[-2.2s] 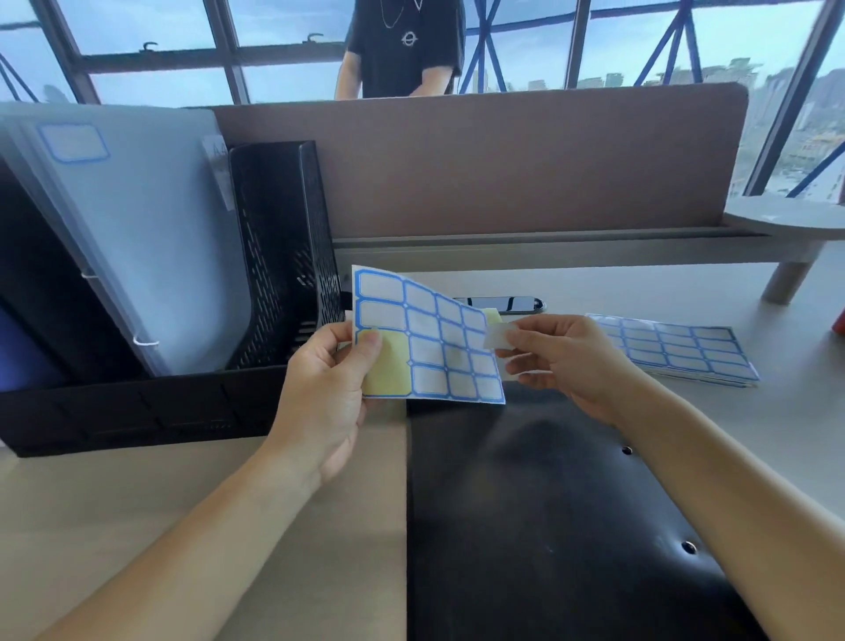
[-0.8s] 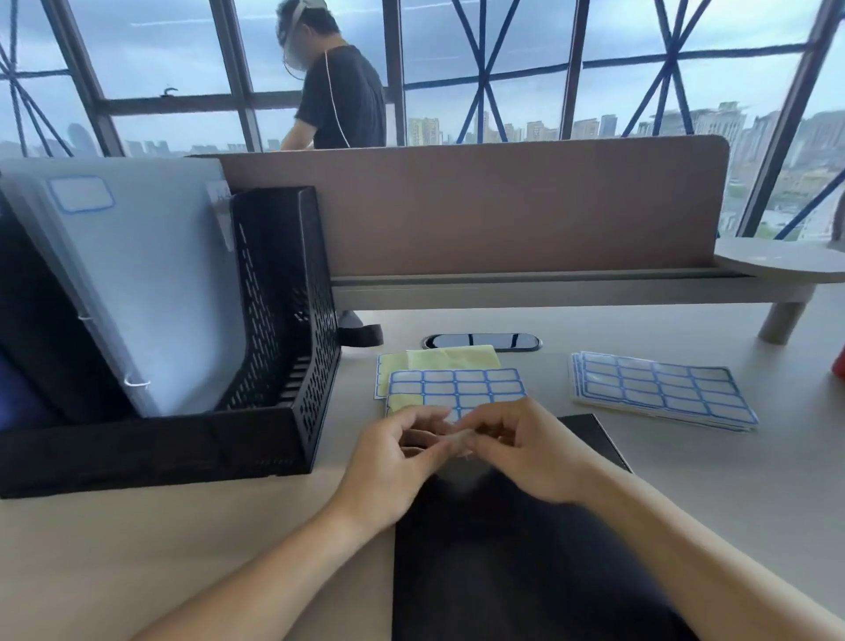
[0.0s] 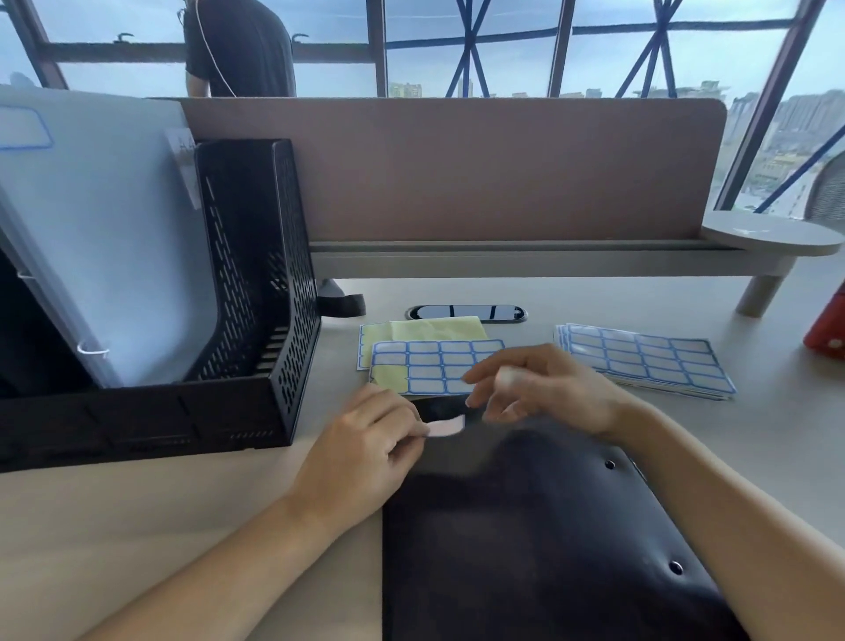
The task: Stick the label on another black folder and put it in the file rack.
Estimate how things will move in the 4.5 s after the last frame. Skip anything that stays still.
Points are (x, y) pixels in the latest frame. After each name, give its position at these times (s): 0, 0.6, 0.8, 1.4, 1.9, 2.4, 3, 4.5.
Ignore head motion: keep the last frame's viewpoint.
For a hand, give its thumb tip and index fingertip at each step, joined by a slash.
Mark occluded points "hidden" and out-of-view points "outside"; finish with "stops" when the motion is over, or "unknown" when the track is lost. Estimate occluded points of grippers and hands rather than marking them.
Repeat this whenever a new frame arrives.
white label with blue border: (445, 426) (457, 417) (484, 371) (484, 371) (460, 410) (441, 425) (432, 431) (430, 431)
black folder with rivets: (541, 529) (541, 529) (541, 529) (539, 529) (550, 547) (533, 554) (524, 544) (521, 551)
left hand: (418, 425)/(418, 431) (434, 427)/(422, 406) (399, 409)/(379, 378) (421, 410)/(422, 391) (443, 486)/(468, 426) (425, 508)/(450, 426) (420, 507)/(448, 425) (423, 465)/(450, 424)
right hand: (478, 381)/(465, 381) (470, 404)/(471, 399) (490, 362)/(490, 359) (486, 373)/(486, 361) (447, 404)/(453, 402) (442, 416)/(445, 413) (435, 420)/(445, 418) (435, 420)/(444, 421)

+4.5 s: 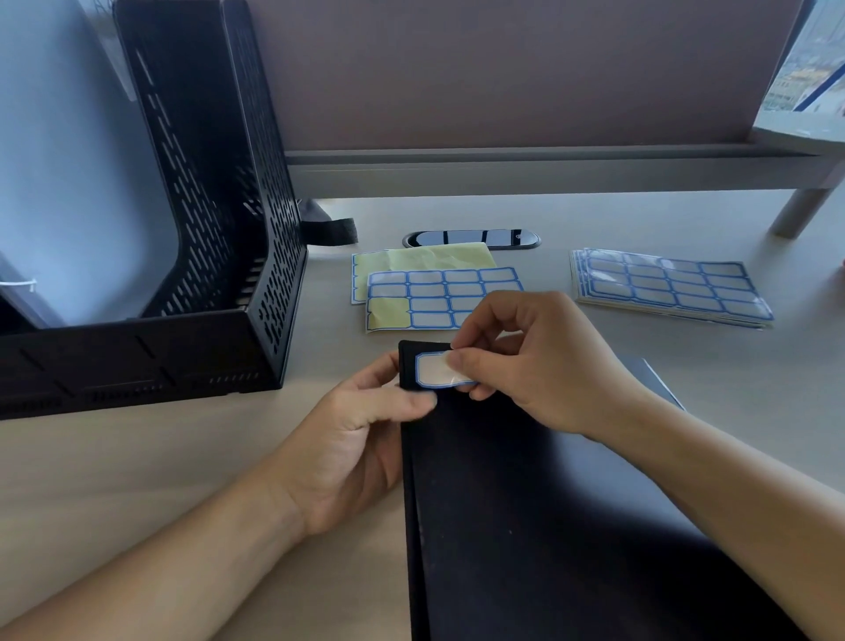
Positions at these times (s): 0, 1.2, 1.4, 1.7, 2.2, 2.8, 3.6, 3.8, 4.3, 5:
white label with blue border: (444, 369) (439, 388) (440, 388) (436, 397) (435, 399) (437, 401) (433, 395) (439, 387) stops
left hand: (438, 408)/(466, 361) (429, 386)/(458, 383) (430, 353)/(444, 389) (420, 362)/(435, 393) (426, 360)/(435, 391) (418, 357)/(421, 402) (407, 346)/(405, 393) (416, 365)/(427, 391) (434, 395)/(450, 379) (445, 392)/(450, 373)
right hand: (450, 357)/(460, 357) (452, 368)/(461, 367) (449, 366)/(458, 365) (442, 375)/(453, 369) (429, 378)/(457, 358) (418, 380)/(462, 387) (430, 359)/(458, 392) (432, 356)/(452, 375) (442, 396)/(452, 370) (444, 404)/(447, 368)

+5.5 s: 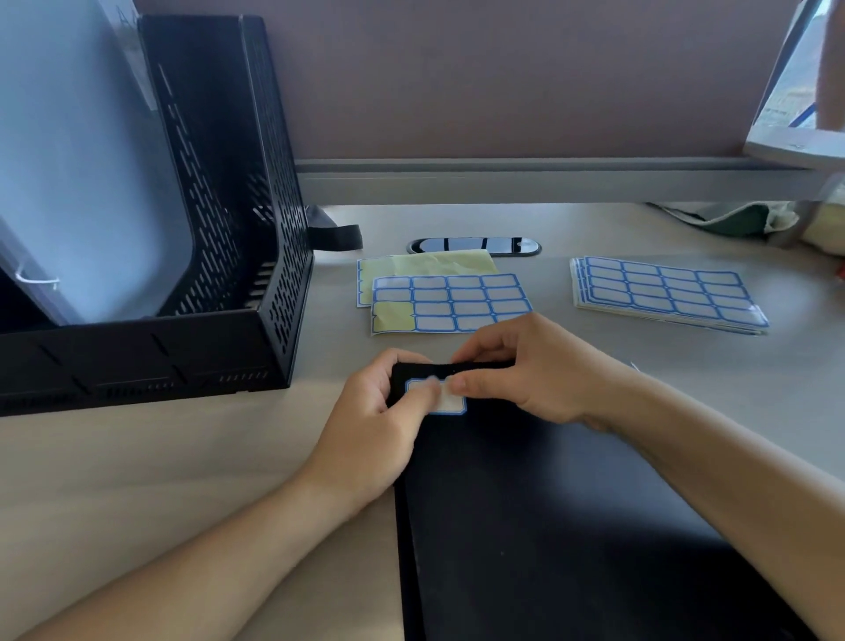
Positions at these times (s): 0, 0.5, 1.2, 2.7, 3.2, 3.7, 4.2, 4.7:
white label with blue border: (437, 395) (439, 399) (449, 384) hidden hidden hidden hidden outside
black folder with rivets: (565, 513) (567, 518) (576, 522) (365, 347) hidden hidden outside (113, 37)
left hand: (446, 373)/(450, 375) (437, 357)/(444, 384) (454, 364)/(469, 392) (131, 328)/(148, 225) unknown
right hand: (445, 384)/(448, 375) (444, 415)/(455, 388) (446, 366)/(465, 379) (442, 162)/(512, 27) unknown

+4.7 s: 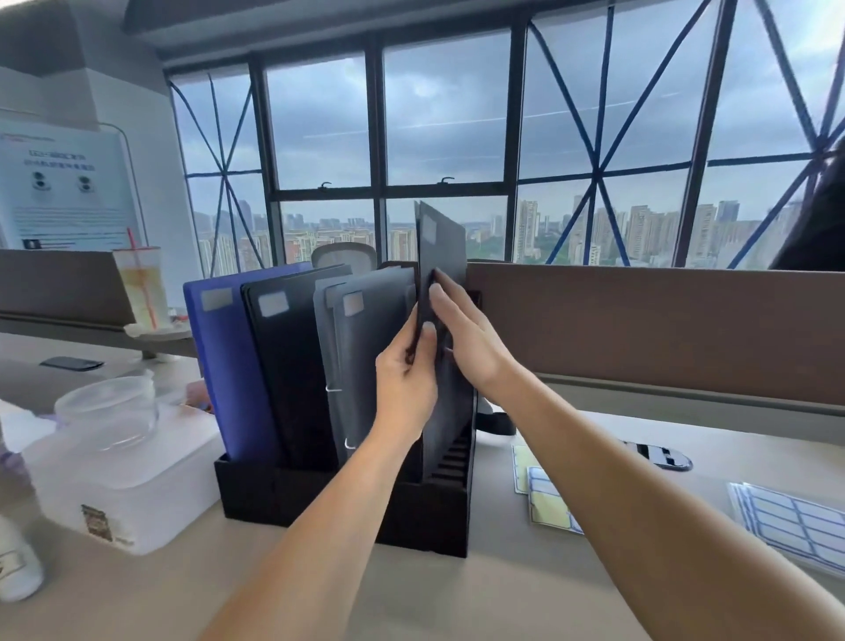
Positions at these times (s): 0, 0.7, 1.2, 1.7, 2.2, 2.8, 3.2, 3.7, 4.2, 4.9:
white label with blue border: (429, 229) (422, 223) (408, 235) (413, 279) (448, 299) stops
black folder with rivets: (445, 344) (429, 331) (428, 336) (425, 357) (457, 379) stops
left hand: (429, 328)/(424, 295) (413, 356)/(408, 321) (413, 369)/(406, 336) (436, 421)/(429, 386) (526, 510)/(528, 517) outside unknown
right hand: (428, 286)/(429, 266) (419, 299)/(416, 302) (422, 325)/(414, 326) (396, 366)/(422, 338) (527, 431)/(539, 453) unknown

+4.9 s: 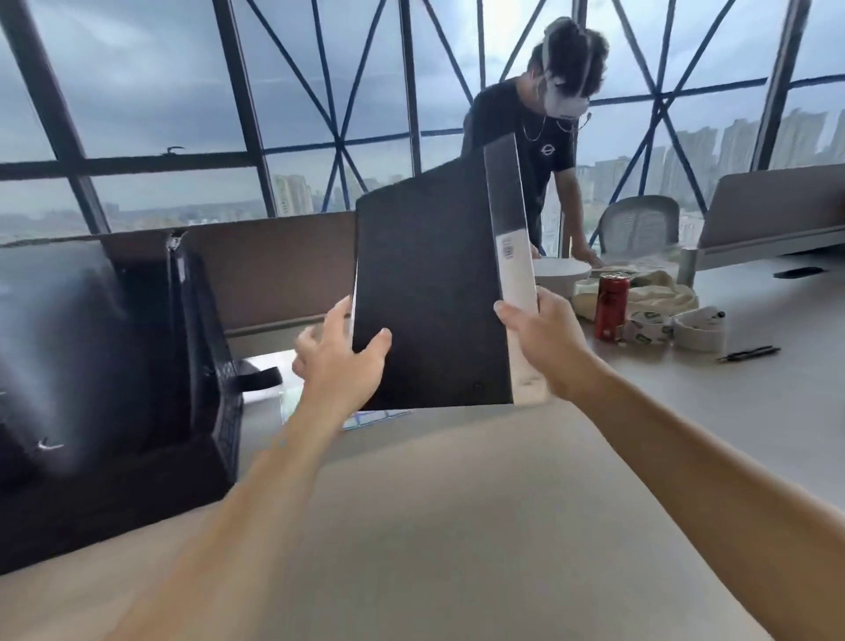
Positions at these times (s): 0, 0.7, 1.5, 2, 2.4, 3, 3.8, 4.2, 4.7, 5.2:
blue-bordered label sheet with yellow patch: (357, 412) (357, 412) (357, 412) (360, 405) (361, 405) (341, 378) (319, 367) (332, 359) (339, 365) (323, 373)
black folder with clear spine: (442, 284) (461, 516) (443, 499) stops
left hand: (384, 329)/(351, 297) (372, 464)/(357, 421) (311, 425)/(287, 421) (339, 412)/(289, 419) (339, 414)/(291, 421) (298, 367)/(310, 374) (334, 364)/(341, 366) (339, 378)/(347, 367) (296, 339)/(323, 352) (310, 342)/(320, 353)
right hand: (496, 302)/(499, 313) (444, 412)/(472, 407) (384, 436)/(389, 427) (385, 434)/(387, 427) (384, 434)/(386, 427) (381, 424)/(379, 407) (335, 359)/(302, 354) (320, 363)/(309, 350) (313, 366)/(303, 342) (316, 357)/(299, 353)

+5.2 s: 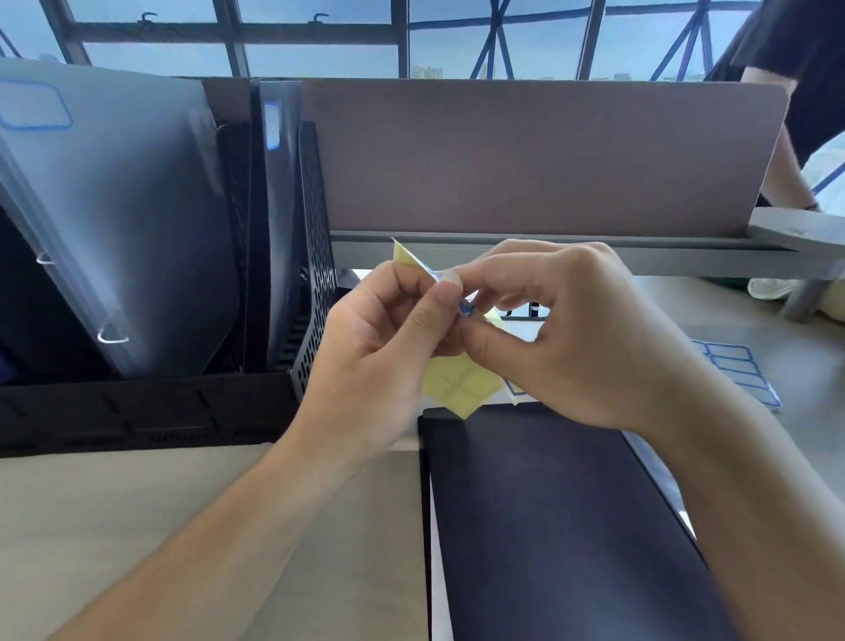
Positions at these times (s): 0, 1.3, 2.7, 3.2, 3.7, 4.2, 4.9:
blue-bordered label sheet with yellow patch: (456, 350) (449, 405) (454, 369) (428, 358) (451, 324) (464, 368) (464, 368)
white label with blue border: hidden hidden (459, 309) (521, 322) (527, 333) (491, 344) (468, 349)
left hand: (444, 289)/(454, 309) (438, 303)/(453, 328) (393, 302)/(390, 327) (392, 320)/(395, 333) (382, 318)/(390, 333) (450, 343)/(436, 341) (447, 372)/(430, 357)
right hand: (450, 319)/(422, 304) (485, 285)/(463, 286) (473, 299)/(473, 302) (523, 321)/(525, 329) (530, 333)/(534, 338) (502, 344)/(501, 349) (483, 343)/(482, 347)

